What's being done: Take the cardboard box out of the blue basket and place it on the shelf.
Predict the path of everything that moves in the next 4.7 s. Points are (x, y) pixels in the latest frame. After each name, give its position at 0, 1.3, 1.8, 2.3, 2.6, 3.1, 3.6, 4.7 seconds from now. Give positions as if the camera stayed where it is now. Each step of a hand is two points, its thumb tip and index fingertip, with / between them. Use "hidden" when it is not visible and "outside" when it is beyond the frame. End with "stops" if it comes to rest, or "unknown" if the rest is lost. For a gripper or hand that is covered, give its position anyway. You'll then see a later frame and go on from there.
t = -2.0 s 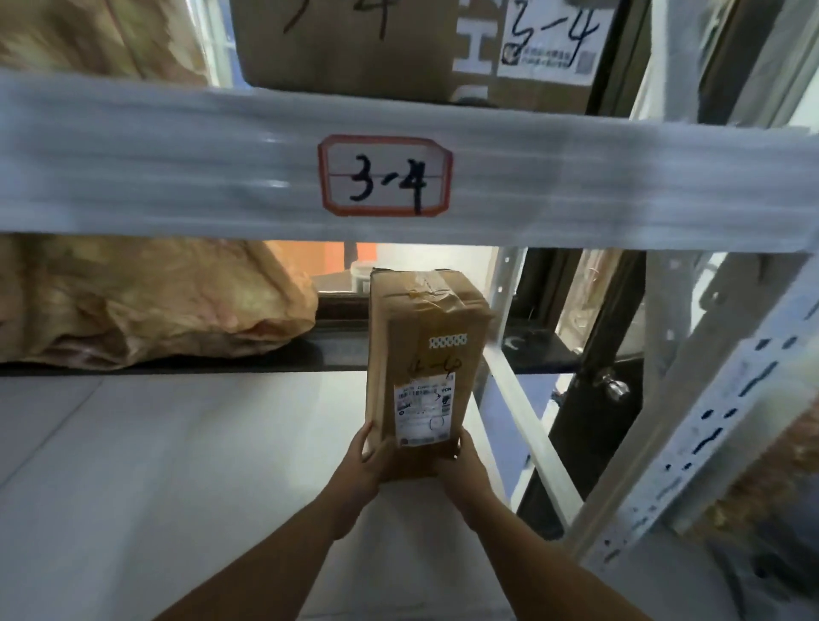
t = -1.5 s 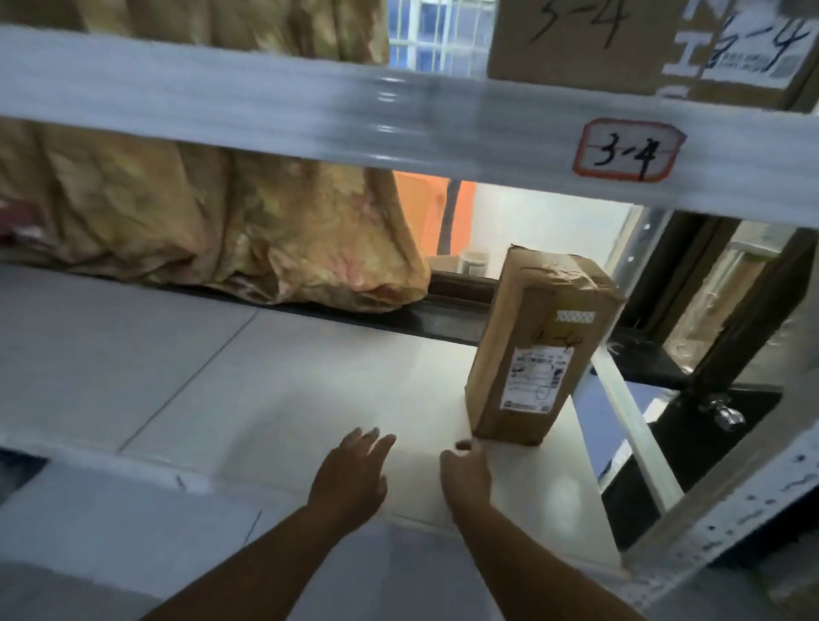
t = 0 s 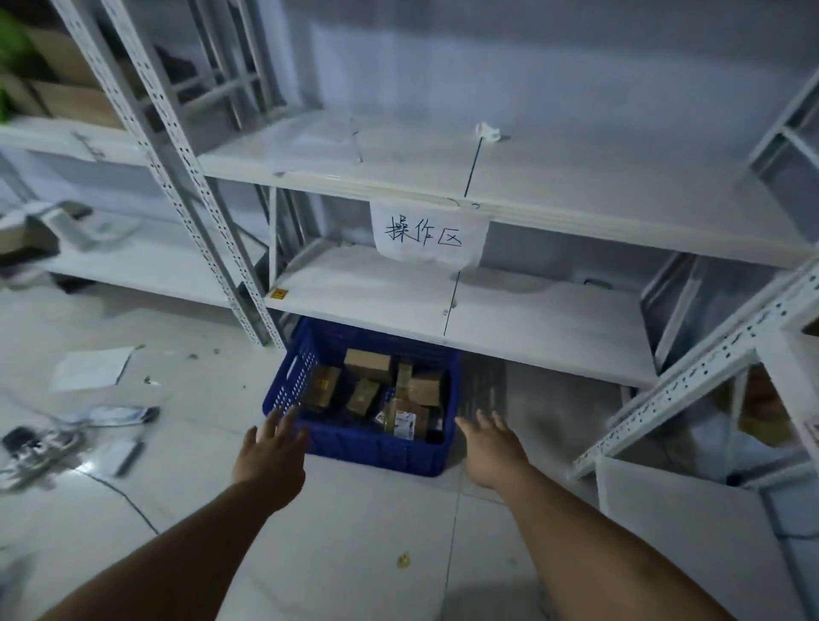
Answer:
flat cardboard box marked 3-2: (369, 364) (369, 364) (366, 359) (365, 381) (363, 378) (350, 346) (319, 321) (304, 194)
short 4-4 cardboard box with yellow stickers: (321, 387) (321, 387) (321, 387) (323, 383) (326, 381) (326, 365) (290, 329) (291, 190)
left hand: (297, 455)/(307, 415) (307, 392)/(307, 385) (316, 401)/(312, 394) (337, 399)/(311, 381) (337, 396)/(313, 379) (338, 371)/(312, 367) (319, 346)/(317, 356) (297, 234)/(308, 236)
right hand: (467, 455)/(458, 408) (371, 378)/(377, 355) (376, 376)/(379, 352) (374, 407)/(377, 385) (373, 401)/(375, 380) (349, 359)/(364, 344) (326, 344)/(324, 321) (296, 214)/(357, 204)

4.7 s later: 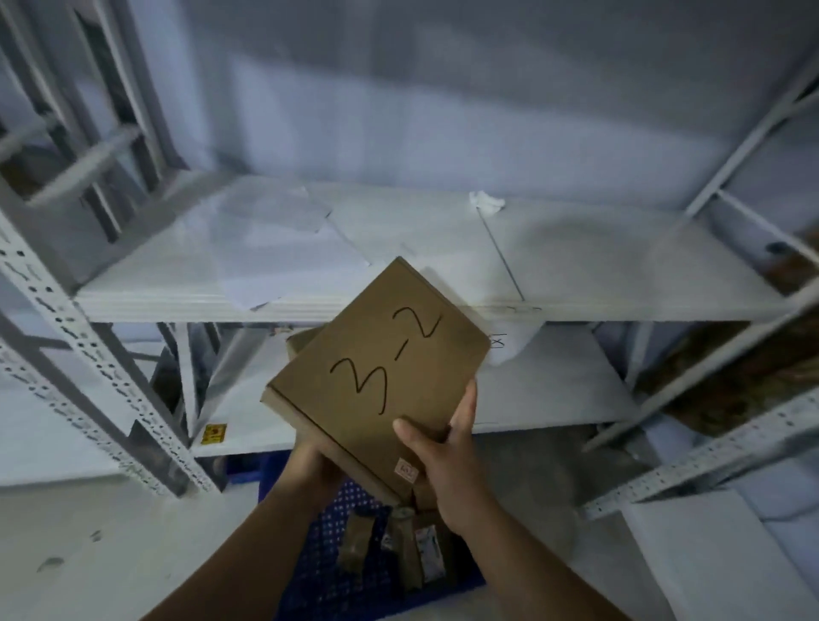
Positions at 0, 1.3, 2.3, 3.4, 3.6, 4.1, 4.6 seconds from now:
flat cardboard box marked 3-2: (379, 374) outside hidden hidden hidden hidden outside
short 4-4 cardboard box with yellow stickers: (305, 343) outside outside outside outside outside outside
left hand: (343, 418)/(360, 415) outside outside outside outside outside outside
right hand: (393, 424)/(468, 373) outside unknown

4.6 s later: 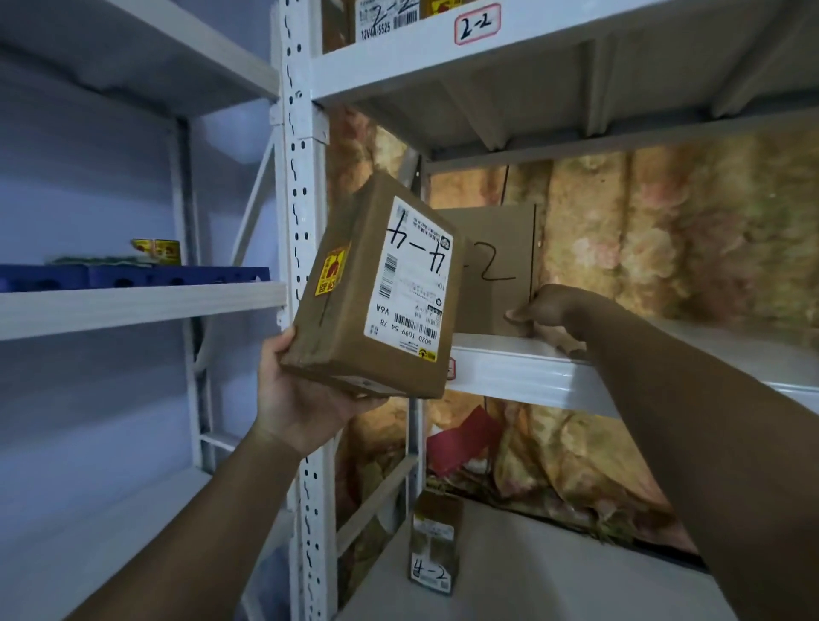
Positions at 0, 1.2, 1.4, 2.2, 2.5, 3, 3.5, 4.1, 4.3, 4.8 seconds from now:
flat cardboard box marked 3-2: (479, 269) (454, 270) (440, 266) stops
short 4-4 cardboard box with yellow stickers: (379, 289) (370, 324) (395, 356) (335, 469) outside hidden hidden hidden outside outside
left hand: (306, 323)/(362, 306) (303, 355)/(362, 342) (318, 363)/(393, 370) (279, 444)/(325, 436) (500, 620)/(439, 489) outside unknown
right hand: (504, 314)/(517, 333) (540, 210)/(545, 223) (472, 231)/(466, 245) (452, 462)/(470, 421) (689, 609)/(642, 582) unknown

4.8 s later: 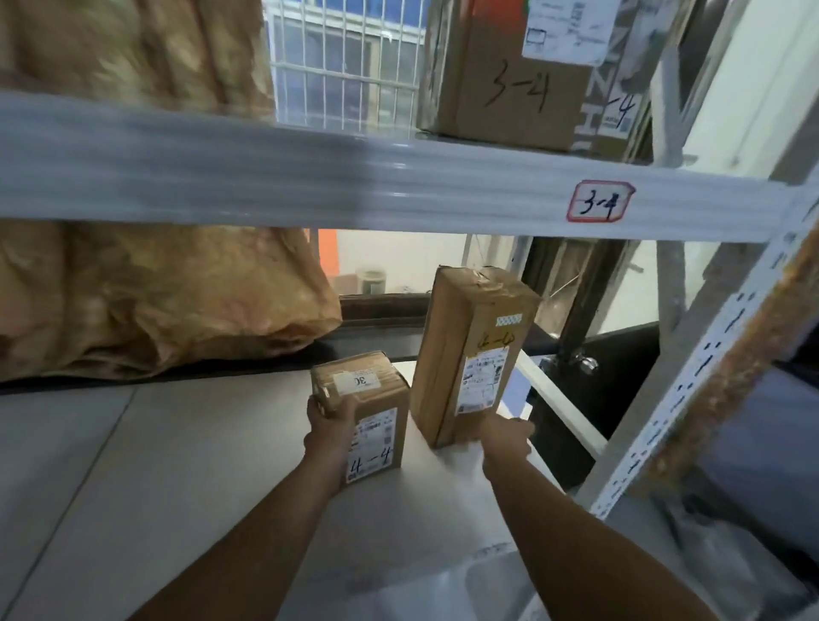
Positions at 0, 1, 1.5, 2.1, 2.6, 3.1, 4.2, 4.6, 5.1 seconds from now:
tall cardboard box marked 4-4: (473, 356) (502, 354) (511, 353) hidden hidden hidden hidden hidden hidden
short 4-4 cardboard box with yellow stickers: (362, 416) (430, 390) (426, 395) hidden hidden hidden hidden hidden hidden
left hand: (348, 392)/(321, 393) (413, 374)/(390, 371) (321, 494)/(296, 460) unknown
right hand: (490, 412)/(509, 427) (543, 363)/(515, 378) (462, 440)/(457, 445) outside unknown

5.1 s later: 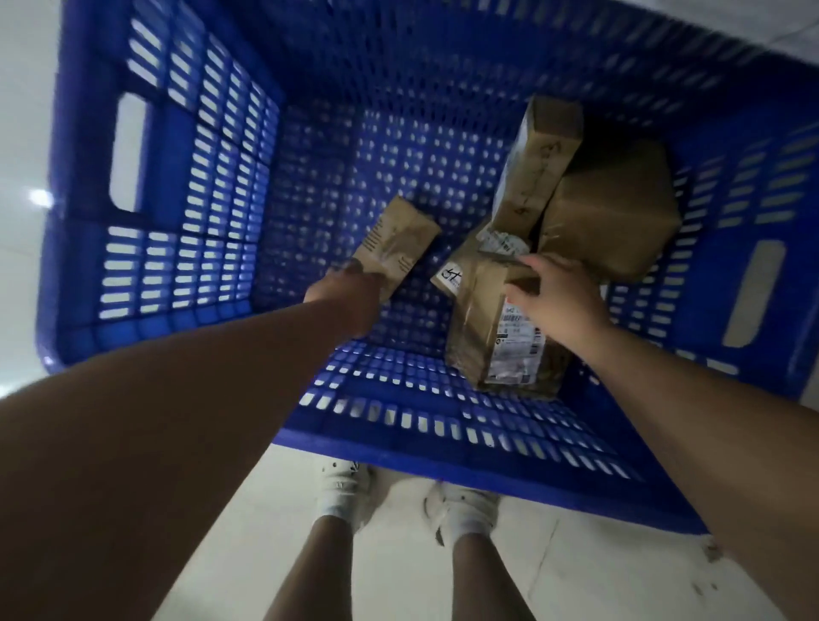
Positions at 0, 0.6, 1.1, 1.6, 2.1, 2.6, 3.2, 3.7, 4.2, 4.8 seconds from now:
small 4-2 cardboard box with torn label: (395, 246) (390, 235) (397, 219) (440, 208) hidden hidden hidden hidden hidden hidden
taped 3-3 cardboard box with white label: (509, 327) (518, 329) (541, 333) (539, 394) hidden hidden hidden hidden hidden hidden
left hand: (364, 310)/(381, 281) (411, 270)/(353, 233) (362, 220)/(407, 232) (341, 154)/(398, 158) unknown
right hand: (498, 283)/(516, 253) (493, 327)/(467, 239) (503, 334)/(508, 226) (485, 386)/(523, 197) unknown

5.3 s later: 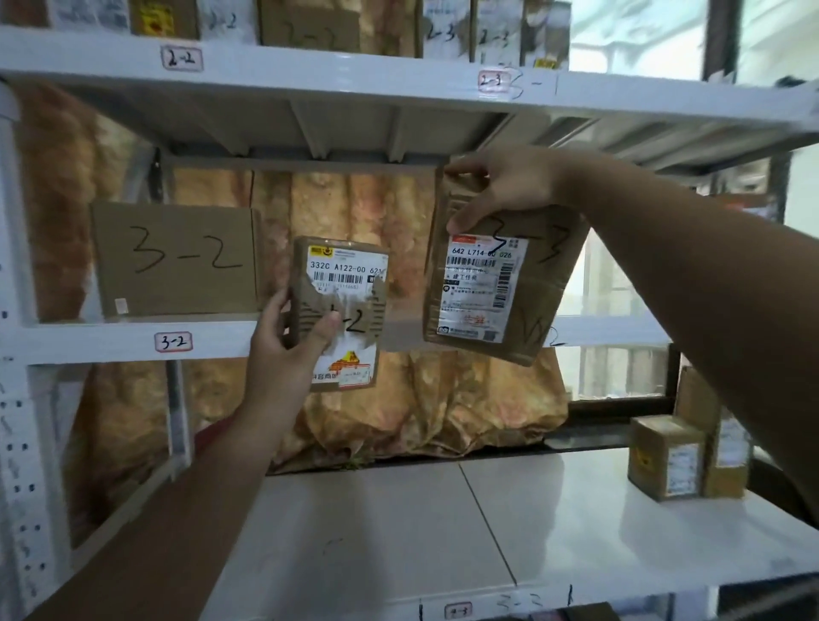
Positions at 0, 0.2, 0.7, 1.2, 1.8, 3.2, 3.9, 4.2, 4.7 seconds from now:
small 4-2 cardboard box with torn label: (339, 314) (408, 290) (498, 268) (498, 250) (485, 266) (454, 269) (379, 265) (356, 219) (404, 185)
taped 3-3 cardboard box with white label: (502, 269) (528, 266) (581, 260) (561, 259) (527, 259) stops
left hand: (335, 312)/(303, 282) (404, 289)/(376, 264) (503, 266)/(472, 245) (503, 246)/(481, 238) (490, 258)/(466, 256) (434, 258)/(426, 249) (379, 297)/(354, 256) (348, 268)/(331, 223) (388, 232)/(379, 196)
right hand: (440, 230)/(440, 177) (479, 227)/(479, 176) (545, 225)/(521, 201) (525, 202)/(545, 228) (577, 191)/(567, 210) (478, 272)/(465, 248) (388, 283)/(397, 242) (363, 243)/(373, 212) (408, 209)/(414, 186)

